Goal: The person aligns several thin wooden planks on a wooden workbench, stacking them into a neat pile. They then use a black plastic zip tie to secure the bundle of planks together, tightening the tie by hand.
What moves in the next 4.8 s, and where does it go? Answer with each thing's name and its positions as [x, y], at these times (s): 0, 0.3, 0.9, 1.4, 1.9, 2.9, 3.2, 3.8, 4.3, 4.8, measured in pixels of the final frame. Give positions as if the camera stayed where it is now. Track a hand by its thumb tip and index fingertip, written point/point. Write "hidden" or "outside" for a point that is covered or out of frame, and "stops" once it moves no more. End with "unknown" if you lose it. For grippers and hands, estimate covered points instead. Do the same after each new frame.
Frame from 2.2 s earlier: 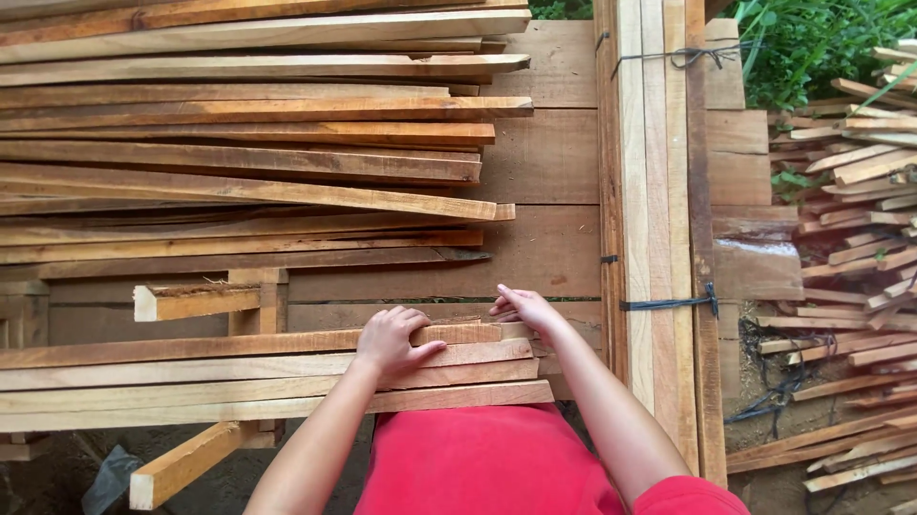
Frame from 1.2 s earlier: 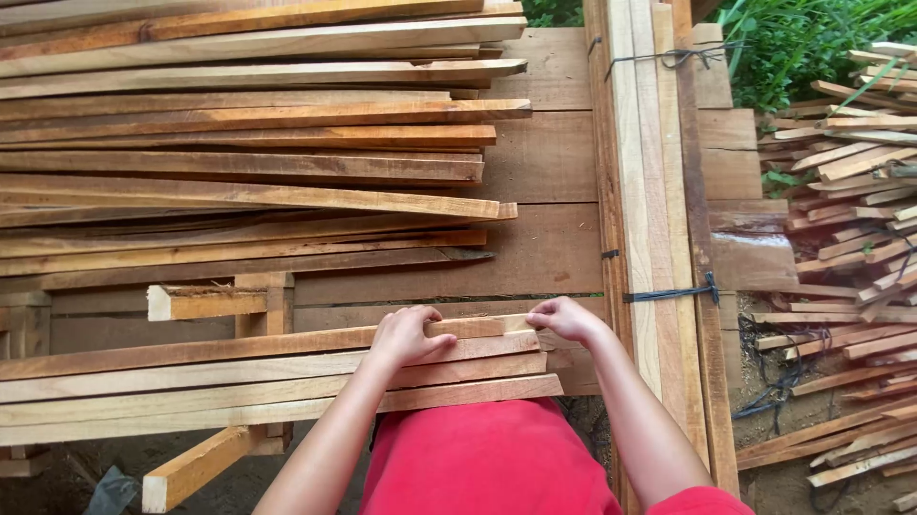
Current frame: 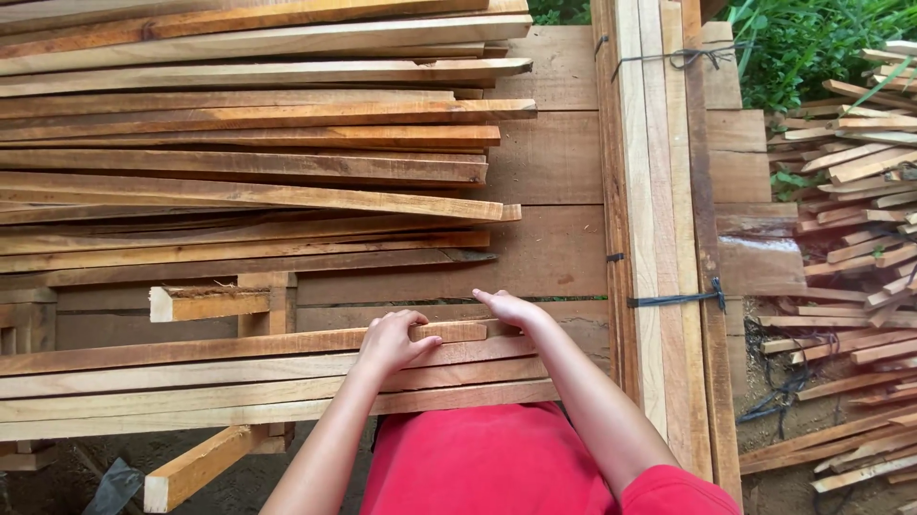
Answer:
left hand: [435, 341]/[425, 325] [419, 346]/[416, 329] [460, 341]/[458, 322] [463, 340]/[457, 320] [471, 365]/[463, 314] [458, 362]/[449, 340] [458, 361]/[453, 339] [463, 357]/[472, 340] [466, 359]/[462, 341] [481, 359]/[476, 343]
right hand: [472, 294]/[491, 309] [449, 284]/[471, 306] [472, 279]/[463, 311] [517, 286]/[512, 305] [525, 290]/[516, 319] [483, 282]/[477, 309] [483, 288]/[475, 306] [470, 306]/[471, 311] [473, 328]/[474, 318] [473, 335]/[469, 319]

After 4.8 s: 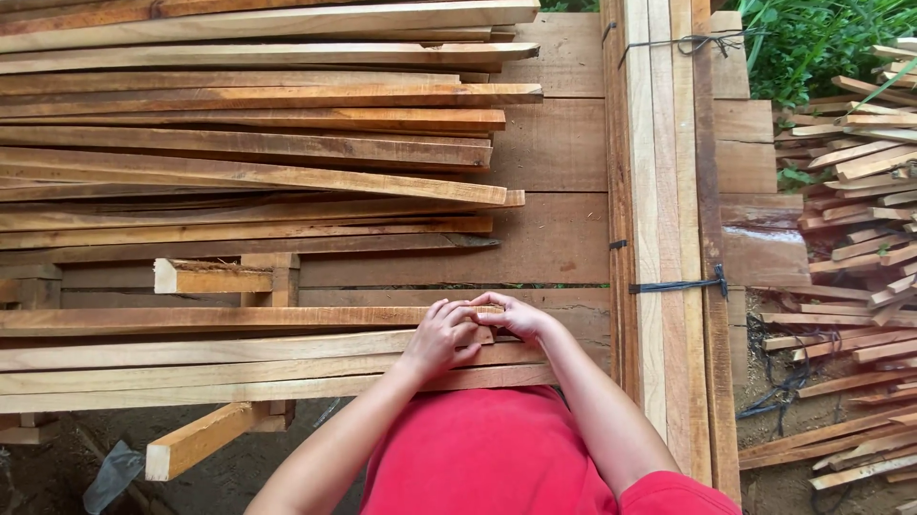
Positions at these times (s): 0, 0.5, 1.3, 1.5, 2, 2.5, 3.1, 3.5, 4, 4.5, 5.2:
stack of thin wooden planks: [272, 356] [260, 357] [199, 363] [193, 365] [146, 369] [158, 381] [175, 374] [206, 369] [266, 365] [273, 366] [282, 370]
left hand: [479, 344]/[474, 327] [368, 287]/[359, 289] [325, 304]/[316, 324] [317, 302]/[324, 312] [303, 395]/[323, 403] [272, 357]/[306, 365] [322, 362]/[347, 365] [379, 314]/[371, 303] [412, 331]/[392, 329] [436, 331]/[412, 319] [437, 335]/[412, 323]
right hand: [472, 319]/[468, 304] [471, 321]/[470, 303] [344, 311]/[372, 293] [323, 331]/[362, 322] [332, 350]/[365, 310] [336, 356]/[365, 320] [386, 357]/[409, 322] [378, 362]/[398, 324] [584, 339]/[597, 334] [588, 351]/[609, 348] [594, 366]/[576, 350]

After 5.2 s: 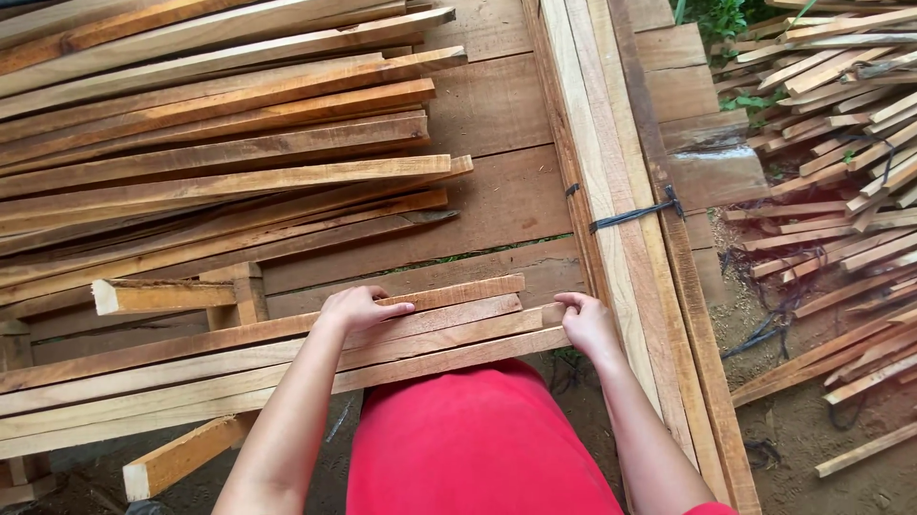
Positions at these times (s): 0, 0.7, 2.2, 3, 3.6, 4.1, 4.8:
right hand: [574, 314]/[555, 302] [548, 313]/[528, 296] [489, 331]/[508, 323] [528, 279]/[532, 289] [515, 254]/[515, 270] [549, 278]/[558, 275] [567, 318]/[564, 320]

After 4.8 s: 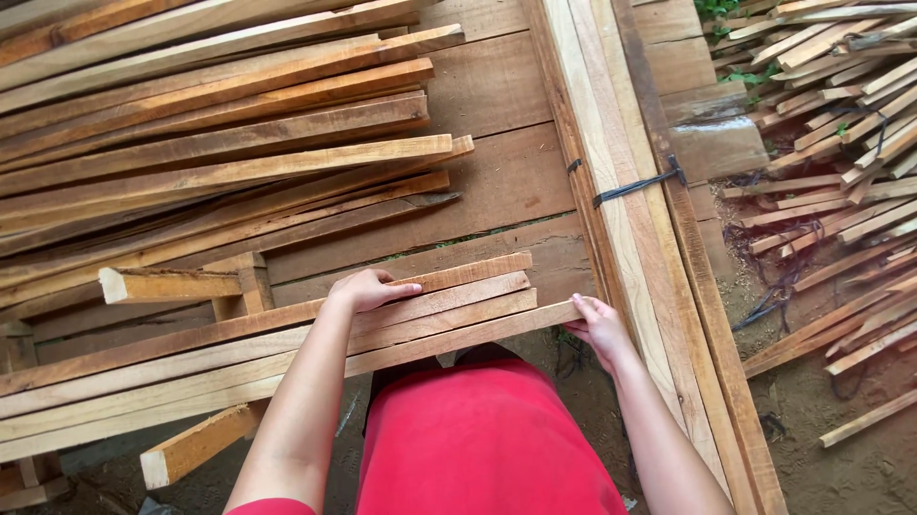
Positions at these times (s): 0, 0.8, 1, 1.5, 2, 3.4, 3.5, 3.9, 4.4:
right hand: [577, 295]/[573, 298] [541, 310]/[542, 305] [534, 317]/[541, 310] [558, 307]/[562, 298] [535, 316]/[545, 307] [574, 286]/[571, 293] [559, 274]/[558, 281] [541, 260]/[532, 271] [512, 268]/[525, 274]

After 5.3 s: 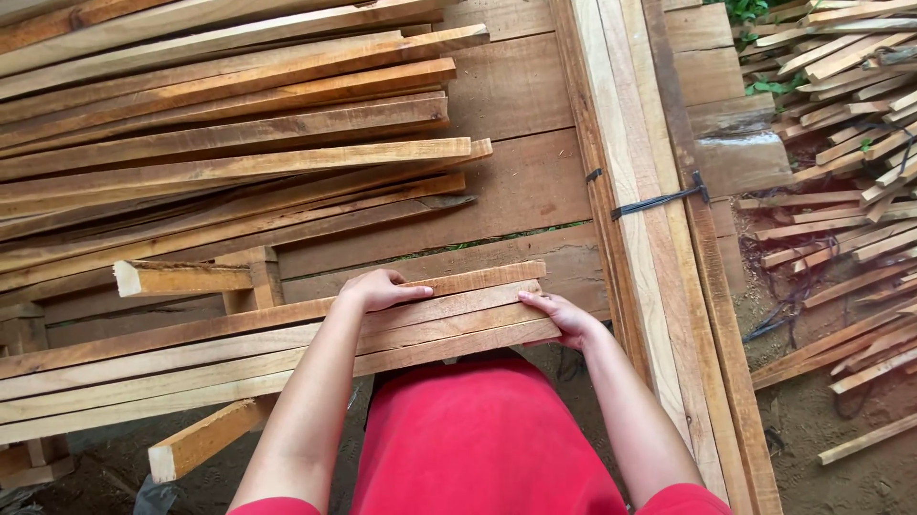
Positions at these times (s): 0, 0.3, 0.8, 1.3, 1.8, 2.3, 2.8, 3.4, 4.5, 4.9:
stack of thin wooden planks: [265, 355] [266, 353] [263, 352] [261, 350] [258, 353] [176, 365] [133, 372] [132, 379] [65, 387] [39, 397]
left hand: [430, 294]/[409, 292] [429, 297]/[409, 294] [429, 298]/[409, 295] [427, 292]/[409, 289] [423, 294]/[406, 293] [347, 313]/[331, 301] [235, 324]/[237, 317] [237, 331]/[236, 320] [57, 342]/[80, 351] [23, 409]/outside
right hand: [524, 296]/[524, 297] [545, 276]/[542, 279] [540, 245]/[522, 248] [560, 243]/[529, 248] [548, 239]/[532, 244] [338, 275]/[350, 266] [284, 308]/[309, 301] [283, 318]/[298, 306] [18, 359]/[110, 350] [13, 396]/[96, 358]

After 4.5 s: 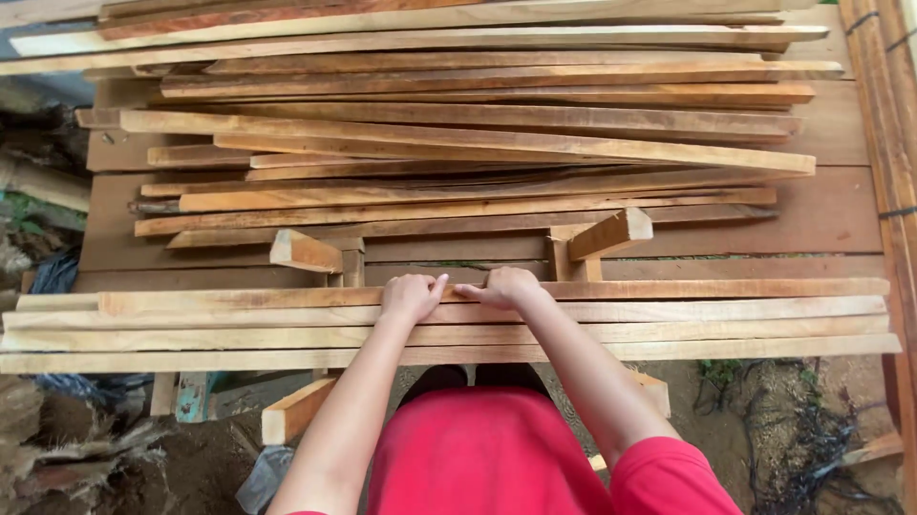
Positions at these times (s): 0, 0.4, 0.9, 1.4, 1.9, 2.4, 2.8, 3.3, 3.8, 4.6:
stack of thin wooden planks: [451, 325] [442, 329] [437, 329] [443, 329] [447, 326] [443, 324] [439, 331] [443, 315] [435, 312] [430, 312]
left hand: [443, 282]/[435, 295] [433, 337]/[370, 324] [406, 340]/[400, 348] [419, 346]/[416, 351] [383, 356]/[397, 354] [356, 351]/[369, 361] [361, 352]/[378, 356] [367, 338]/[375, 342] [443, 358]/[430, 301] [436, 348]/[434, 304]
right hand: [457, 290]/[493, 297] [449, 323]/[471, 302] [428, 301]/[462, 305] [449, 286]/[469, 284] [524, 358]/[515, 349] [551, 342]/[538, 362] [556, 329]/[532, 343] [540, 322]/[536, 337] [450, 281]/[475, 267] [431, 279]/[466, 273]

